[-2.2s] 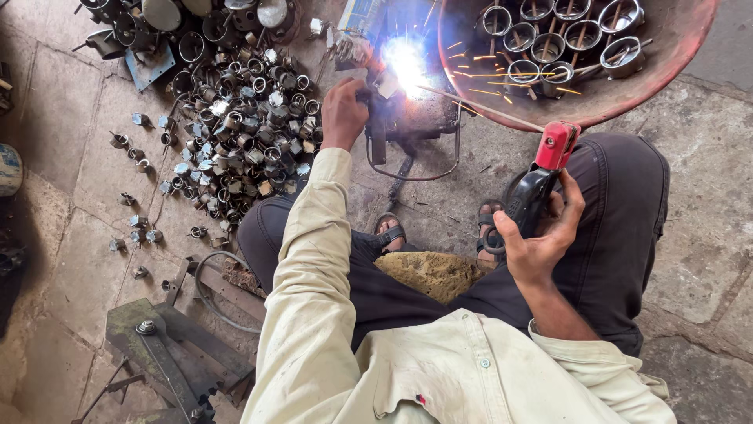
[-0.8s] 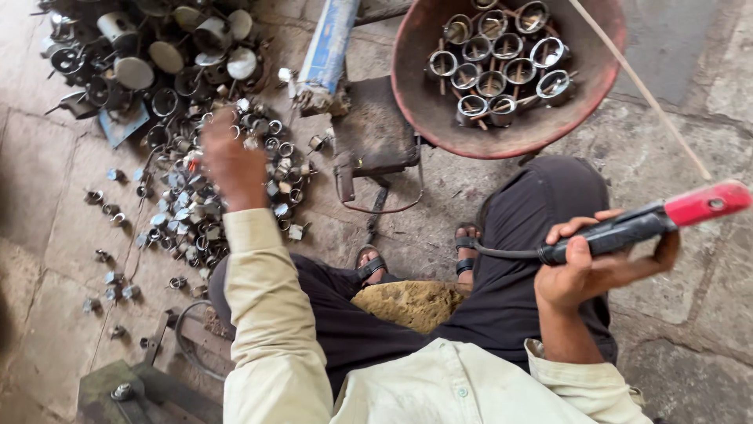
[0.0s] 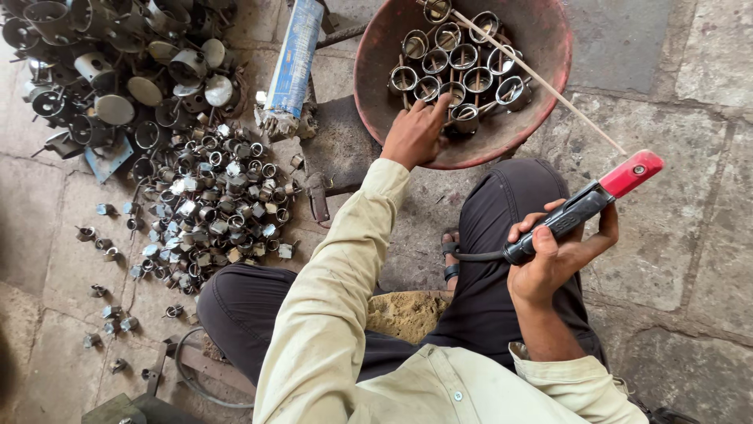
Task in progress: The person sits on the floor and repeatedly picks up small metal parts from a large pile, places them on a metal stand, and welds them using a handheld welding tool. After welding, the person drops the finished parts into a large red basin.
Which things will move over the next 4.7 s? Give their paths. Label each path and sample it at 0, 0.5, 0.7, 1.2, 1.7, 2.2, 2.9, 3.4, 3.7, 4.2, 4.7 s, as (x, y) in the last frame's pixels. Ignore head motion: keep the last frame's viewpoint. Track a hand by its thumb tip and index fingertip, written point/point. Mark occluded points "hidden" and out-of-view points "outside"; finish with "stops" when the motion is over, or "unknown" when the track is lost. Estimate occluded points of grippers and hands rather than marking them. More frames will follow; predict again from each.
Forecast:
red and black welding electrode holder: (585, 205) (575, 204) (567, 210) (566, 216) (556, 215) (524, 217) (432, 248) (433, 246) (431, 245) (436, 237) (456, 218)
small metal cap with pins: (434, 112) (393, 142) (394, 144) (384, 161) (312, 168) (314, 165) stops
left hand: (440, 139)/(445, 93) (377, 142)/(369, 130) (392, 149)/(389, 129) (374, 161)/(391, 142) (304, 166)/(309, 163) (304, 173)/(308, 163) (296, 178)/(298, 170) stops
right hand: (542, 226)/(607, 205) (535, 228)/(596, 206) (525, 234)/(588, 208) (527, 238)/(587, 214) (517, 238)/(580, 213) (480, 242)/(544, 213) (409, 279)/(441, 239) (411, 276)/(447, 235) (409, 276)/(446, 234) (413, 271)/(453, 227) (433, 252)/(473, 206)

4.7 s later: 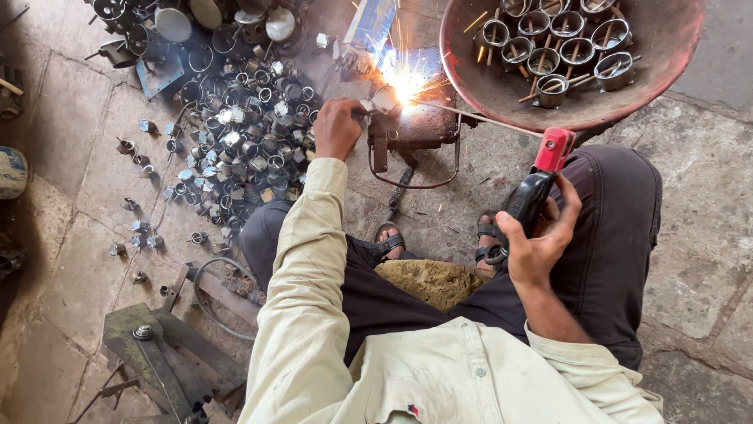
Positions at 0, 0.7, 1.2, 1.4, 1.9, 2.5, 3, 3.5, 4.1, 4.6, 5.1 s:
red and black welding electrode holder: (537, 184) (540, 181) (542, 184) (536, 184) (534, 180) (567, 186) (662, 165) (679, 167) (673, 163) (662, 163) (648, 162)
small metal cap with pins: (495, 33) (495, 33) (495, 33) (495, 33) (495, 33) (495, 33) (495, 33) (495, 33) (488, 46) (473, 96) (405, 113)
left hand: (354, 115)/(362, 111) (358, 117)/(361, 107) (363, 114)/(360, 103) (360, 119)/(362, 109) (357, 115)/(364, 110) (357, 119)/(365, 112) (367, 129)/(367, 128) (335, 109)/(312, 76) (486, 74)/(485, 73) (476, 106)/(482, 94) (391, 111)/(385, 106)
right hand: (502, 214)/(557, 175) (504, 211)/(557, 173) (502, 218)/(559, 179) (498, 217)/(554, 178) (496, 213)/(552, 175) (526, 216)/(588, 182) (638, 184)/(676, 157) (703, 180)/(667, 164) (694, 177)/(665, 154) (681, 173)/(653, 155) (618, 180)/(657, 148)

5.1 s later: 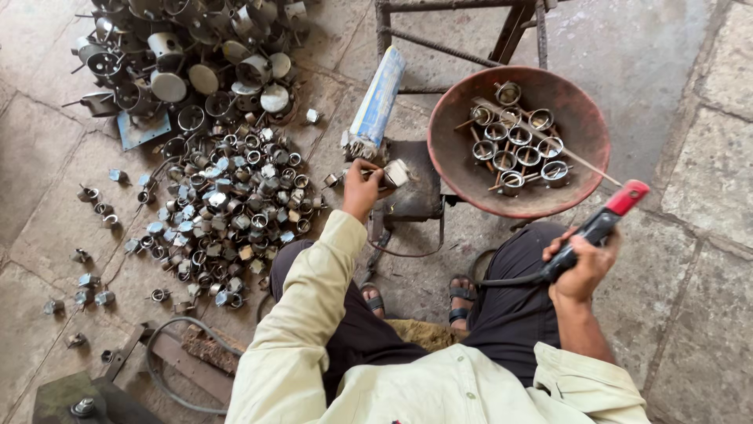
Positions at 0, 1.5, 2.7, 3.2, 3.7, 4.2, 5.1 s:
red and black welding electrode holder: (598, 226) (502, 250) (497, 249) (499, 248) (497, 248) (503, 248) (495, 246)
right hand: (577, 239)/(602, 215) (471, 270)/(502, 245) (469, 272)/(500, 248) (471, 271)/(497, 246) (469, 269)/(498, 246) (472, 266)/(501, 246) (466, 267)/(496, 246)

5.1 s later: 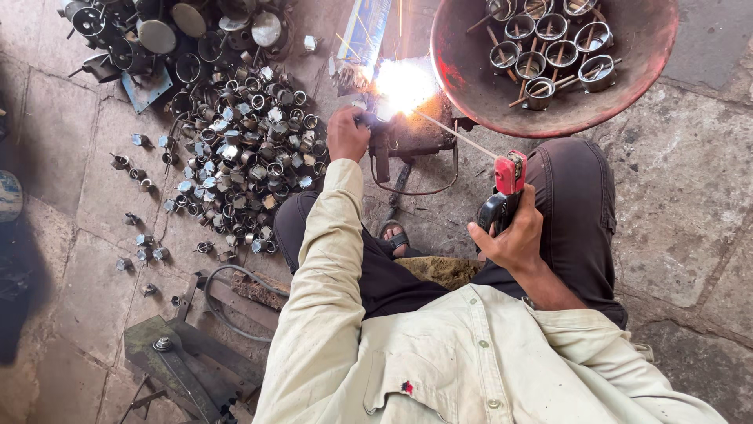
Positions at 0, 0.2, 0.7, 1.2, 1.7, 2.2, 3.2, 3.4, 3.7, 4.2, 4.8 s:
red and black welding electrode holder: (504, 194) (503, 194) (568, 192) (630, 180) (639, 184) (638, 183) (562, 203) (525, 209) (507, 208) (486, 205) (486, 207)
small metal cap with pins: (385, 110) (384, 109) (385, 107) (348, 118) (257, 125) hidden hidden hidden hidden hidden hidden
small metal cap with pins: (539, 92) (539, 92) (539, 92) (539, 92) (539, 92) (530, 93) (379, 118) (381, 118) stops
left hand: (362, 123)/(370, 118) (363, 121)/(370, 119) (364, 118)/(366, 108) (332, 128)/(329, 121) (455, 125)/(459, 100) (514, 104)/(535, 78) (362, 129)/(362, 120) (360, 126)/(362, 118) (340, 121)/(342, 108) (358, 123)/(361, 118) (356, 125)/(362, 120)
right hand: (471, 222)/(505, 194) (471, 222)/(503, 193) (521, 211)/(564, 179) (609, 194)/(612, 172) (637, 201)/(626, 172) (634, 200)/(626, 167) (518, 220)/(562, 188) (484, 232)/(524, 204) (471, 231)/(507, 204) (461, 232)/(493, 198) (459, 233)/(492, 198)

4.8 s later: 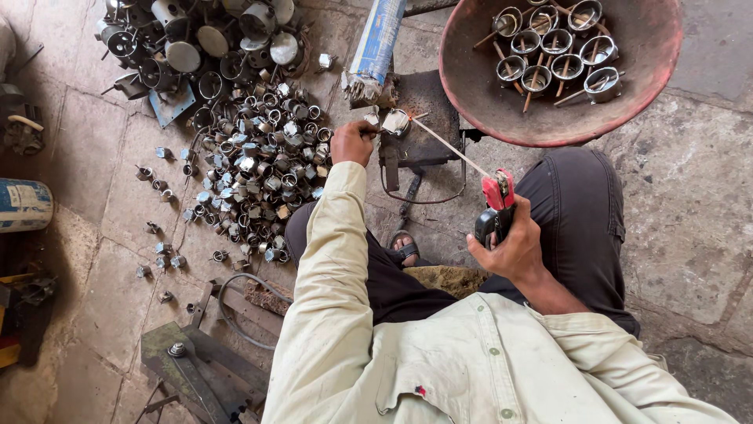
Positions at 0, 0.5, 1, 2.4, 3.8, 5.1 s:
red and black welding electrode holder: (497, 208) (494, 207) (493, 208) (505, 203) (491, 207) (535, 199)
small metal cap with pins: (395, 121) (393, 121) (390, 121) (390, 123) (388, 123) (361, 131)
left hand: (370, 132)/(376, 128) (366, 135)/(375, 129) (367, 134)/(375, 129) (366, 135)/(371, 129) (366, 135)/(369, 130) (345, 140)/(347, 137)
right hand: (470, 234)/(502, 199) (469, 233)/(501, 197) (467, 235)/(499, 198) (473, 227)/(507, 199) (465, 233)/(497, 197) (492, 225)/(529, 195)

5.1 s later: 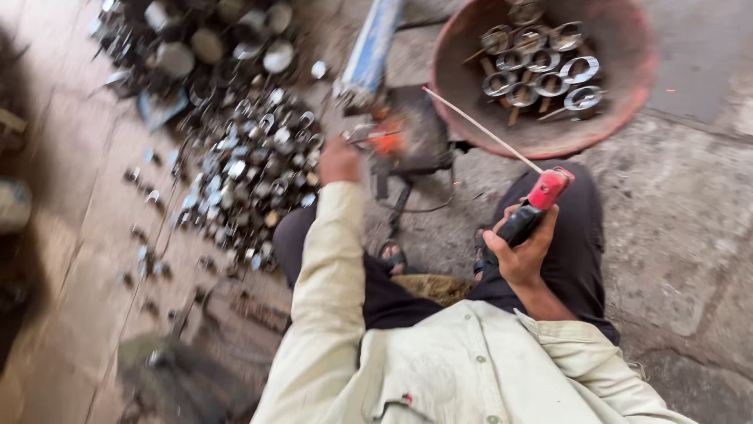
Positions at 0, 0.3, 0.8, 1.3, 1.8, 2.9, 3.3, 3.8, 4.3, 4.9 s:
red and black welding electrode holder: (532, 207) (668, 225) (676, 212) (697, 217) (702, 217) (681, 212) (673, 210) (695, 220) (678, 210) (528, 209)
large red basin: (544, 68) (544, 68) (544, 68) (557, 58) (550, 69) stops
small metal cap with pins: (495, 40) (495, 40) (495, 40) (495, 40) (480, 74) (491, 104) (504, 119) (524, 139) (485, 115) (392, 134)
left hand: (346, 144)/(349, 141) (324, 135)/(307, 125) (499, 106)/(511, 78) (506, 162)/(499, 154) (502, 100)/(502, 68) (480, 102)/(468, 94) (498, 127)/(496, 122) (520, 150)/(522, 143) (464, 110)/(456, 108) (377, 136)/(374, 132)
right hand: (489, 231)/(526, 203) (609, 231)/(664, 208) (631, 220)/(676, 193) (647, 226)/(686, 205) (656, 226)/(692, 204) (641, 217)/(674, 201) (632, 215)/(665, 197) (655, 226)/(688, 206) (638, 214)/(672, 195) (490, 233)/(525, 209)

